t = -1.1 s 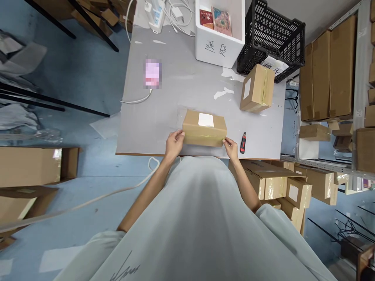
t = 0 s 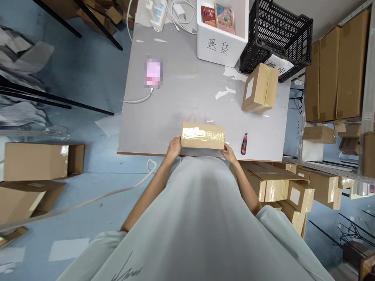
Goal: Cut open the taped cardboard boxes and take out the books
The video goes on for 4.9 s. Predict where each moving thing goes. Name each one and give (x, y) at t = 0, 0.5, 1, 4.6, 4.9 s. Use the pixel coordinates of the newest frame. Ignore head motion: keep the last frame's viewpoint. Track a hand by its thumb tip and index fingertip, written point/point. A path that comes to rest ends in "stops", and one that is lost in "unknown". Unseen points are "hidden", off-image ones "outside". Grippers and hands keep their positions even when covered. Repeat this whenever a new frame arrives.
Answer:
taller taped cardboard box with white label: (260, 88) (260, 88) (260, 88) (281, 98) (279, 96)
right hand: (219, 148)/(219, 142) (219, 137)/(218, 139) (218, 142)/(218, 139) (279, 115)/(279, 115) (240, 141)/(244, 139)

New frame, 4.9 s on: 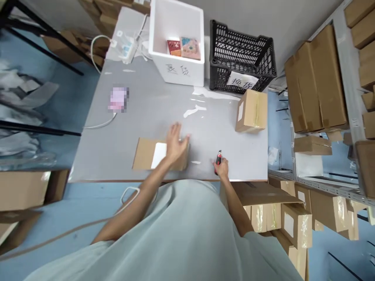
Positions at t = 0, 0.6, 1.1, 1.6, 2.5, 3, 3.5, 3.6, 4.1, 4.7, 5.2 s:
long taped cardboard box: (160, 155) (155, 159) (149, 158) (135, 165) (136, 167) (138, 168) (144, 166) (151, 165) (163, 163) (163, 163) (146, 160)
red and black utility knife: (218, 161) (188, 159) (184, 168) (187, 162) (143, 167) (138, 168) (177, 166) (186, 166) (195, 165) (196, 167) (185, 173)
left hand: (190, 136)/(182, 124) (141, 146)/(147, 144) (142, 158)/(147, 146) (141, 169)/(143, 148) (141, 172)/(150, 153) (139, 172)/(149, 153) (137, 169)/(146, 152) (142, 167)/(146, 152) (153, 153)/(143, 154) (151, 153)/(143, 153) (123, 147)/(118, 147)
right hand: (214, 161)/(221, 158) (188, 152)/(191, 154) (187, 160)/(192, 158) (189, 161)/(194, 156) (145, 169)/(152, 163) (141, 166)/(146, 164) unknown

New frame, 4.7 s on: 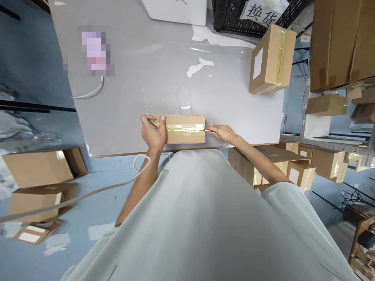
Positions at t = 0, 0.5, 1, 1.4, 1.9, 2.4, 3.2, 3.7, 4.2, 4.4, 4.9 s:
long taped cardboard box: (182, 129) (166, 125) (186, 125) (176, 128) (174, 129) (175, 131) (176, 129) (174, 126) (173, 127) (175, 128) (176, 129)
red and black utility knife: (216, 131) (207, 137) (203, 132) (193, 139) (164, 139) (162, 145) (191, 141) (202, 130) (199, 125) (201, 131) (204, 138)
left hand: (164, 118)/(155, 120) (131, 113)/(124, 114) (167, 122)/(171, 114) (159, 119)/(161, 114) (157, 119)/(160, 116) (157, 120)/(160, 118) (161, 119)/(164, 110) (190, 124)/(195, 123) (190, 125)/(196, 122) stops
right hand: (211, 132)/(208, 130) (203, 126)/(201, 127) (197, 131)/(200, 123) (188, 140)/(191, 128) (159, 143)/(165, 130) (159, 149)/(166, 142) (188, 145)/(194, 133) (201, 131)/(202, 121) (199, 129)/(203, 121) (199, 133)/(203, 127) (201, 144)/(206, 138)

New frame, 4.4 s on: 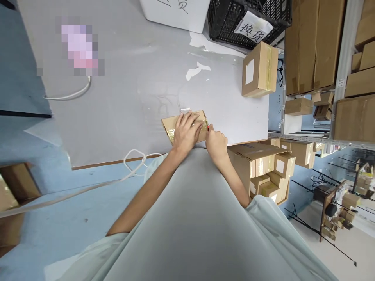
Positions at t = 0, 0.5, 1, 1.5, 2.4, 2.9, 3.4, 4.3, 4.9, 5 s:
long taped cardboard box: (186, 129) (187, 130) (164, 135) (178, 129) (179, 131) (179, 132) (180, 132) (183, 133) stops
red and black utility knife: (210, 130) (212, 137) (211, 130) (211, 128) (172, 133) (175, 132) (197, 132) (244, 135) (215, 132) (214, 131)
left hand: (201, 125)/(205, 123) (202, 126)/(206, 124) (167, 135)/(165, 122) (169, 138)/(149, 117) (168, 142)/(163, 121) (168, 142)/(163, 122) (166, 142)/(162, 122) (162, 121)/(156, 123) stops
right hand: (210, 132)/(210, 127) (212, 142)/(213, 137) (205, 126)/(205, 129) (204, 127)/(206, 132) (163, 137)/(171, 134) (165, 135)/(169, 132) (192, 132)/(190, 134) (234, 133)/(233, 135) (211, 132)/(207, 132) (213, 132)/(208, 132)

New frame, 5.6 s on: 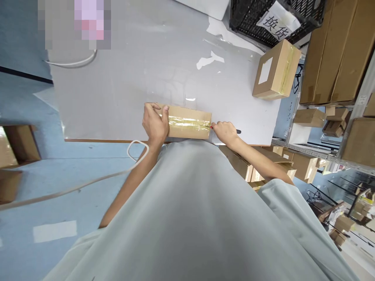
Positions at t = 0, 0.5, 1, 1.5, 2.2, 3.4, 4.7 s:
long taped cardboard box: (186, 123) (187, 125) (188, 125) (187, 125) (166, 120) (182, 121) (180, 123)
red and black utility knife: (223, 129) (223, 134) (224, 134) (222, 134) (207, 130) (169, 127) (201, 135)
left hand: (165, 109)/(159, 110) (167, 109)/(161, 109) (167, 109)/(162, 110) (166, 109)/(161, 110) (134, 98)/(138, 111) (168, 105)/(172, 101) (174, 108)/(177, 100)
right hand: (219, 128)/(215, 129) (220, 133)/(216, 133) (217, 132)/(214, 131) (215, 133)/(214, 133) (196, 122)/(201, 125) (165, 129)/(168, 125) (196, 137)/(197, 133)

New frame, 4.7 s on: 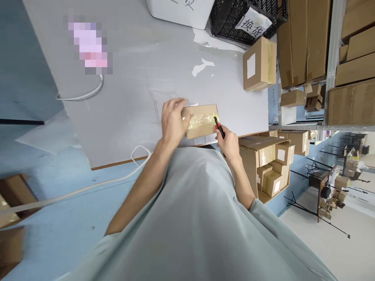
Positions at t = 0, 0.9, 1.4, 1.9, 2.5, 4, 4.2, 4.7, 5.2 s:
long taped cardboard box: (199, 123) (199, 120) (199, 120) (201, 122) (202, 124) (200, 123) (192, 125) (182, 125) (201, 115)
red and black utility knife: (220, 128) (223, 119) (223, 122) (225, 137) (227, 131) (235, 120) stops
left hand: (194, 111)/(193, 104) (216, 121)/(218, 114) (216, 122)/(219, 116) (215, 122)/(218, 118) (216, 126)/(218, 119) (194, 123)/(168, 114) (185, 124)/(164, 118) (150, 122)/(140, 117) (177, 112)/(176, 109)
right hand: (217, 130)/(214, 128) (220, 123)/(220, 122) (222, 126)/(221, 123) (225, 138)/(224, 138) (224, 133)/(223, 129) (232, 125)/(234, 120) (223, 121)/(223, 117) (212, 113)/(205, 117) (225, 109)/(222, 108)

